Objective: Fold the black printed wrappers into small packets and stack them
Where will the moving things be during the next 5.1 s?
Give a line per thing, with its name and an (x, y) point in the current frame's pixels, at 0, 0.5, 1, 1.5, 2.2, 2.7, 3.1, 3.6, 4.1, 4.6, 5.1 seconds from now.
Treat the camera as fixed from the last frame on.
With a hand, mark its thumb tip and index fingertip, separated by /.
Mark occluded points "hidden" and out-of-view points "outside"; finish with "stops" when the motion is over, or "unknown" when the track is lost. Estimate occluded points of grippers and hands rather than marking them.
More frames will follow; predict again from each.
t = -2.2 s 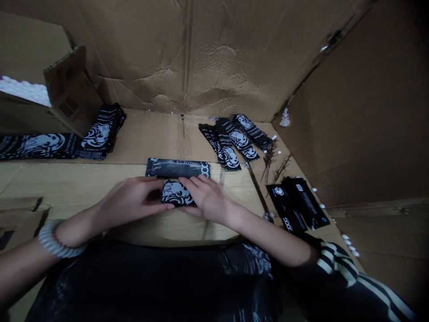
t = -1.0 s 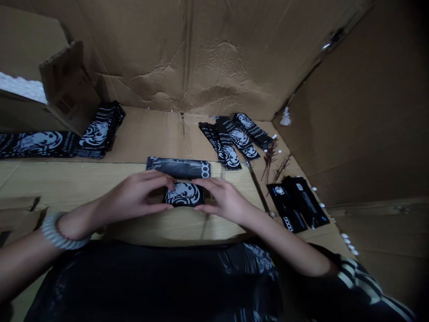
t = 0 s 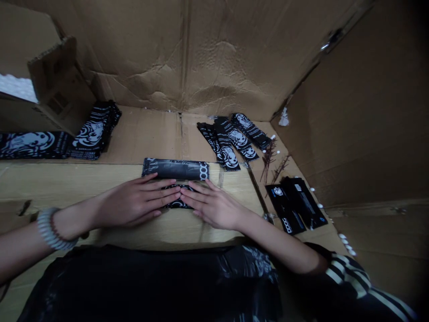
left hand: (161, 210)/(182, 196) (153, 230)/(178, 205) (143, 228)/(167, 205) (164, 209)/(163, 181) (167, 210)/(165, 174) (166, 204)/(173, 180) (168, 205)/(172, 184) (171, 213)/(176, 181) (158, 218)/(181, 199) (155, 226)/(180, 201) (187, 205)/(188, 185)
right hand: (193, 211)/(179, 197) (196, 214)/(180, 203) (201, 213)/(186, 204) (198, 206)/(200, 179) (199, 209)/(195, 175) (187, 208)/(180, 179) (187, 208)/(181, 181) (186, 213)/(181, 177) (191, 218)/(177, 198) (191, 219)/(177, 199) (201, 172)/(205, 163)

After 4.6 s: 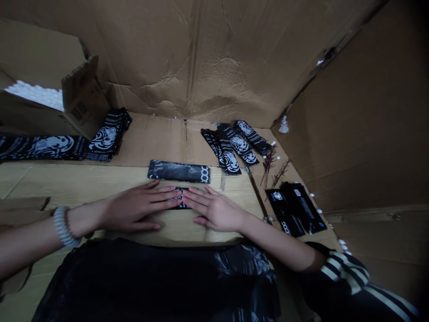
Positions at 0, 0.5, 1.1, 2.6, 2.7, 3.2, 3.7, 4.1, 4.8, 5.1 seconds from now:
black printed wrapper: (179, 172) (180, 170) (180, 169) (208, 180) (212, 178) (191, 169) (192, 174) (224, 174) (204, 192) (196, 192)
left hand: (160, 225)/(183, 202) (190, 206)/(191, 187) (191, 203)/(196, 174) (171, 200)/(175, 167) (170, 201)/(175, 168) (170, 201)/(174, 168) (169, 201)/(173, 167) (168, 202)/(174, 167) (172, 201)/(177, 166) (182, 209)/(189, 169)
right hand: (193, 219)/(180, 200) (203, 175)/(207, 167) (209, 170)/(206, 167) (249, 183)/(256, 179) (253, 182)/(260, 178) (218, 166)/(225, 162) (221, 168)/(223, 164) (259, 159)/(255, 160) (242, 181)/(245, 179) (223, 184)/(226, 181)

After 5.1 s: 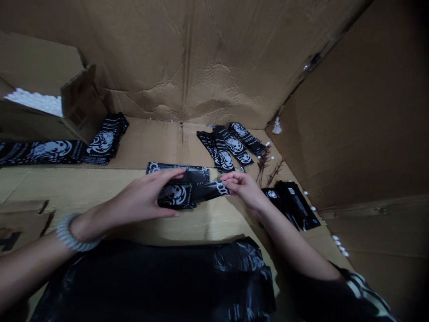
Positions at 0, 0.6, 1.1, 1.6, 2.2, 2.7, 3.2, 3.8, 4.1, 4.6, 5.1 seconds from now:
black printed wrapper: (192, 192) (193, 195) (193, 195) (183, 194) (178, 197) stops
left hand: (178, 210)/(184, 171) (178, 205)/(186, 174) (181, 209)/(186, 180) (172, 207)/(177, 199) (162, 210)/(162, 192) (164, 209)/(166, 190) (169, 209)/(165, 198) (169, 199)/(156, 207) (169, 198)/(154, 206) (169, 195)/(151, 206) (169, 192)/(153, 210)
right hand: (218, 184)/(222, 181) (209, 187)/(212, 181) (208, 185)/(210, 179) (197, 192)/(193, 183) (187, 208)/(178, 193) (180, 212)/(173, 194) (186, 211)/(182, 186) (182, 210)/(178, 190) (191, 203)/(183, 189) (202, 194)/(198, 184) (188, 206)/(186, 178)

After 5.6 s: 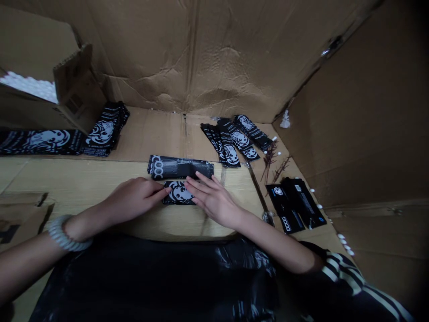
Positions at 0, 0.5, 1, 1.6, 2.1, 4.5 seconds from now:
black printed wrapper: (180, 167) (180, 167) (180, 167) (180, 167) (180, 167) (156, 170)
left hand: (171, 189)/(157, 202) (165, 191)/(180, 194) (159, 214)/(183, 199) (153, 219)/(173, 201) (158, 211)/(173, 200) (113, 155)/(118, 144)
right hand: (194, 197)/(182, 185) (193, 199)/(183, 187) (196, 209)/(181, 194) (200, 211)/(186, 195) (194, 206)/(186, 192) (194, 193)/(195, 157)

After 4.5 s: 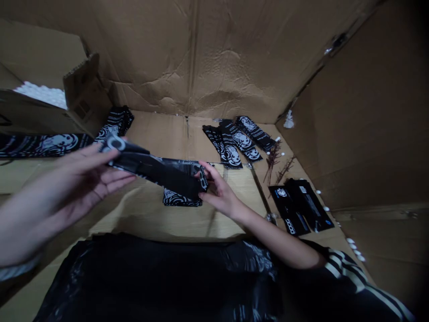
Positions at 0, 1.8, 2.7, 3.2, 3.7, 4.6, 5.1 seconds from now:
black printed wrapper: (158, 172) (168, 186) (169, 188) (162, 185) (167, 188) (165, 191) (162, 190)
left hand: (116, 157)/(122, 146) (156, 177)/(152, 181) (146, 183)/(150, 188) (143, 186)/(150, 187) unknown
right hand: (195, 194)/(196, 159) (180, 206)/(177, 188) (200, 172)/(199, 178) (157, 193)/(159, 187) (184, 178)/(185, 184) (175, 206)/(174, 178) (179, 210)/(173, 188)

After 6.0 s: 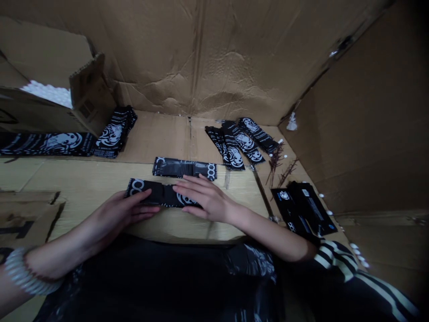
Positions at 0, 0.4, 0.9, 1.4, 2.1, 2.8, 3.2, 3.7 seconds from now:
right hand: (181, 207)/(172, 189) (182, 208)/(169, 198) (185, 205)/(172, 192) (196, 212)/(195, 174) (200, 209)/(196, 178) (200, 208)/(197, 179) (187, 219)/(177, 194) (181, 219)/(169, 201)

